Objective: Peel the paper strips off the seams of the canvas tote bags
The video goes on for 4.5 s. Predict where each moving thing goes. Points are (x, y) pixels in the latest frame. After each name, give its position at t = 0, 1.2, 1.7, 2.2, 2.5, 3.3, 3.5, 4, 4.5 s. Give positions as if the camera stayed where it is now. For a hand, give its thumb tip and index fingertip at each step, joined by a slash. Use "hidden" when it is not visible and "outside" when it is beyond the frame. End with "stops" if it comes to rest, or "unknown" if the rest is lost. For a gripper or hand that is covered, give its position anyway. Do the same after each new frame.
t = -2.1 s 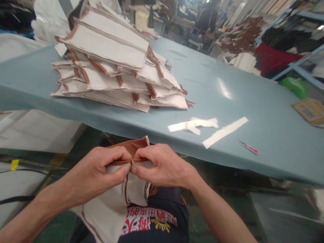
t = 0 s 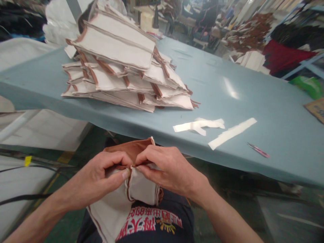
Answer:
white canvas tote bag with brown trim: (124, 192) (125, 195) (125, 195) (124, 196) (127, 198) (136, 191) (136, 192) (133, 194) (126, 197)
left hand: (129, 169)/(126, 180) (138, 176)/(124, 190) (136, 175)/(127, 190) (135, 171)/(127, 184) (133, 168)/(130, 179) (136, 167)/(137, 179) (130, 166)/(139, 176) (124, 176)/(138, 173) unknown
right hand: (137, 166)/(136, 169) (144, 167)/(141, 173) (141, 176)/(144, 178) (142, 172)/(146, 175) (144, 167)/(147, 172) (145, 177)/(152, 176) (140, 183)/(151, 176) (145, 177)/(150, 179) (145, 175)/(146, 185)

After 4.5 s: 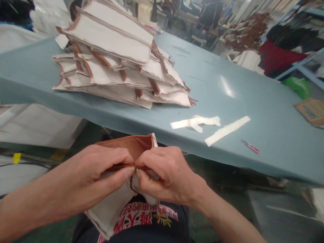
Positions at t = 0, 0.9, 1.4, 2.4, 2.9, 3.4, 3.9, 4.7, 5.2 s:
white canvas tote bag with brown trim: (123, 192) (131, 193) (128, 198) (133, 176) (168, 185) (162, 182) (153, 170) (149, 172) (156, 183)
right hand: (142, 170)/(143, 180) (131, 169)/(153, 169) (124, 161)/(150, 165) (153, 155)/(164, 153) (159, 167)/(174, 166) (150, 159)/(165, 157) (140, 156)/(150, 150) (145, 158)/(153, 160) (142, 163)/(152, 164)

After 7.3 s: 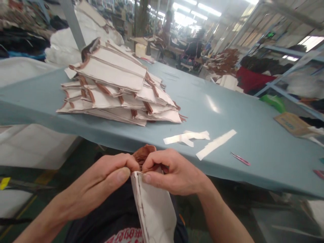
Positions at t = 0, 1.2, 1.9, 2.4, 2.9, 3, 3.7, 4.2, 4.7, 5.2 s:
white canvas tote bag with brown trim: (152, 199) (139, 205) (141, 199) (132, 183) (135, 197) (135, 195) (128, 182) (134, 182) (150, 177) (160, 165)
left hand: (132, 169)/(135, 179) (134, 190)/(129, 198) (135, 179)/(126, 193) (136, 170)/(137, 180) (141, 178)/(136, 188) (141, 175)/(137, 187) (137, 165)/(136, 177) (140, 163)/(141, 175) (158, 161)/(153, 171) (175, 139)/(175, 135)
right hand: (134, 187)/(150, 184) (130, 192)/(145, 191) (131, 175)/(140, 178) (136, 173)/(137, 170) (140, 184)/(144, 187) (139, 182)/(144, 185) (145, 186)/(140, 184) (135, 183)/(146, 180) (190, 146)/(191, 143) (188, 141)/(187, 140)

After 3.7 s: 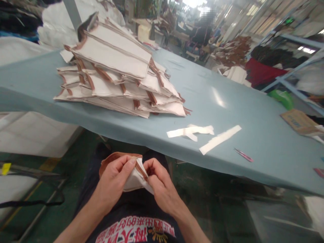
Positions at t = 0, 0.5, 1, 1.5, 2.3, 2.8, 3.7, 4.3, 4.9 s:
white canvas tote bag with brown trim: (131, 175) (137, 175) (152, 170) (162, 158) (166, 153) (166, 153) (163, 156) stops
white paper strip: (190, 134) (190, 134) (190, 134) (190, 131) (217, 120) (227, 117) (217, 108) (233, 98) (232, 89)
left hand: (141, 159)/(139, 170) (142, 156)/(143, 167) (161, 155)/(155, 164) (178, 133)/(179, 129) (177, 133)/(177, 130) (177, 134)/(176, 130) (175, 133)/(174, 129) (179, 136)/(175, 132) (170, 131)/(170, 133)
right hand: (148, 179)/(143, 177) (138, 177)/(149, 173) (194, 141)/(194, 138) (192, 136)/(190, 135) (232, 108)/(233, 116) (247, 105)/(243, 106) (220, 104)/(217, 106) (251, 88)/(244, 91) (248, 85)/(245, 93)

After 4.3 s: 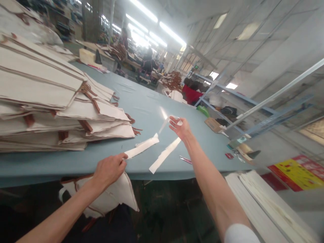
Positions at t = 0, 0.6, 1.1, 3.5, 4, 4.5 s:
white paper strip: (168, 119) (153, 118) (73, 188) outside outside outside
left hand: (127, 163)/(124, 159) (111, 163)/(114, 164) unknown
right hand: (175, 112)/(173, 113) (162, 115)/(161, 121) (101, 174)/(120, 180) outside outside outside

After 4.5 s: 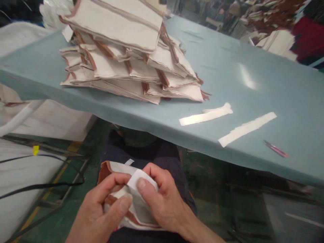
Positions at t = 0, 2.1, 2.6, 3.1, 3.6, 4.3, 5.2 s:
white canvas tote bag with brown trim: hidden (129, 188) (133, 185) (131, 188) (130, 190) (128, 169) (124, 176)
white paper strip: (140, 181) (134, 167) (137, 162) (143, 165) (143, 171) (149, 211) (142, 176)
right hand: (133, 181)/(144, 191) (132, 172)/(132, 167) (140, 162)/(135, 168) (143, 165)/(143, 169) (141, 170)/(144, 174) (139, 195)/(155, 196) (137, 169)/(145, 176)

